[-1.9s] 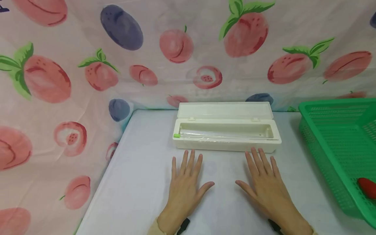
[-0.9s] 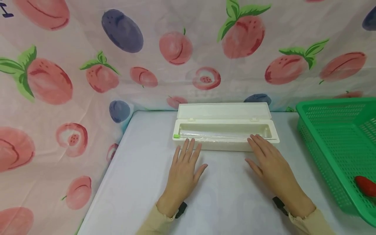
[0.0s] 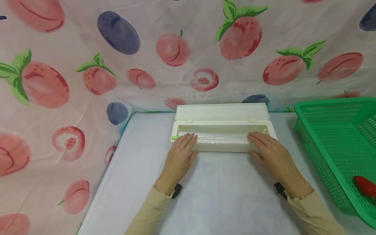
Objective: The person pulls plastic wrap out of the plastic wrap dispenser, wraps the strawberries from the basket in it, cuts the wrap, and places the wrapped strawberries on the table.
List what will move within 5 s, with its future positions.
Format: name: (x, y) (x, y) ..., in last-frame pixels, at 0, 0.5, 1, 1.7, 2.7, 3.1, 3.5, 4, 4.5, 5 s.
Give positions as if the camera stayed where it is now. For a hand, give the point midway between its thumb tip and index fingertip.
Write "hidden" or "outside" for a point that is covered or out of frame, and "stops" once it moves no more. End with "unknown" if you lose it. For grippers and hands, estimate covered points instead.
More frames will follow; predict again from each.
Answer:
clear plastic wrap: (221, 138) (221, 139) (221, 139) (221, 138) (222, 135) (222, 133) (222, 132) (222, 131) (223, 130) (224, 128)
left hand: (198, 144) (194, 142) (193, 142) (191, 140) (188, 135) (187, 131) (186, 128) (185, 128) (187, 126) (187, 121)
right hand: (249, 145) (250, 144) (250, 143) (253, 142) (258, 133) (258, 129) (258, 126) (259, 125) (261, 122) (264, 118)

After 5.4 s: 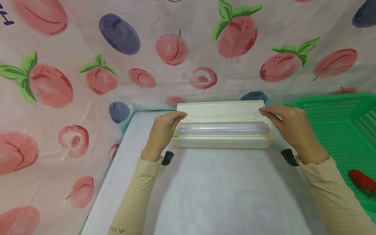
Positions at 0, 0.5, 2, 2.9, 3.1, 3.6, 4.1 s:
clear plastic wrap: (223, 123) (223, 122) (222, 119) (223, 116) (224, 115) (224, 113) (225, 111)
left hand: (186, 117) (185, 116) (181, 110) (179, 102) (178, 102) (175, 98) (173, 94)
right hand: (263, 113) (264, 112) (268, 106) (275, 100) (275, 98) (279, 91) (284, 87)

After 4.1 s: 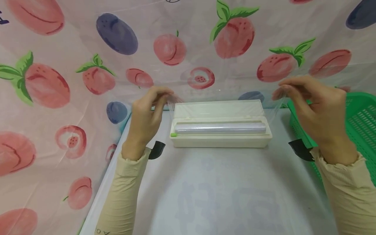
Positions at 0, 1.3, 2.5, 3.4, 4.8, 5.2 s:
clear plastic wrap: (223, 111) (221, 131) (222, 163) (223, 167) (222, 173) (221, 173)
left hand: (172, 94) (170, 120) (189, 163) (191, 176) (187, 198) (189, 193)
right hand: (280, 87) (273, 121) (256, 169) (258, 187) (261, 195) (259, 196)

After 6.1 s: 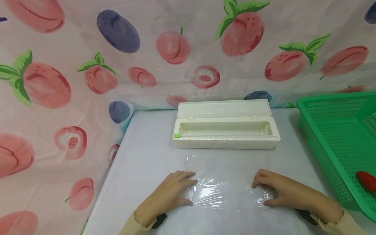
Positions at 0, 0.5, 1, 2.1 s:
right hand: (259, 197) (261, 198) (269, 189) (324, 158)

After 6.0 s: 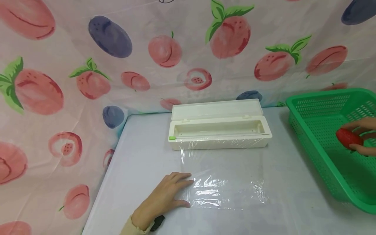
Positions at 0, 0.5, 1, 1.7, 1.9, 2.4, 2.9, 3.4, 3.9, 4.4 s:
red strawberry: (350, 138) (330, 138) (298, 140) (262, 150) (252, 155) (233, 171) (223, 183) (219, 188) stops
right hand: (346, 138) (326, 140) (295, 143) (258, 152) (250, 158) (231, 174) (221, 185) (217, 191) (216, 191) (229, 188)

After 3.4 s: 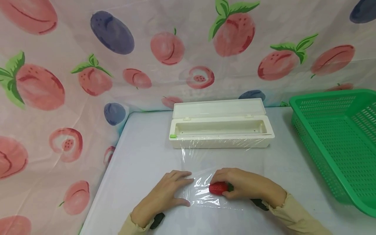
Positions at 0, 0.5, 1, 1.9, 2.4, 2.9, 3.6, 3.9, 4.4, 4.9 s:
red strawberry: (219, 188) (218, 189) (218, 189) (218, 189) (218, 189) (218, 189) (218, 189) (218, 189) (216, 184) (216, 181)
left hand: (193, 191) (193, 192) (193, 192) (191, 196) (187, 204) (186, 201) (187, 199) (186, 199) (186, 188) (185, 181)
right hand: (217, 191) (216, 190) (229, 187) (250, 198) (258, 206) (260, 206) (261, 207) (262, 206) (259, 192) (259, 182)

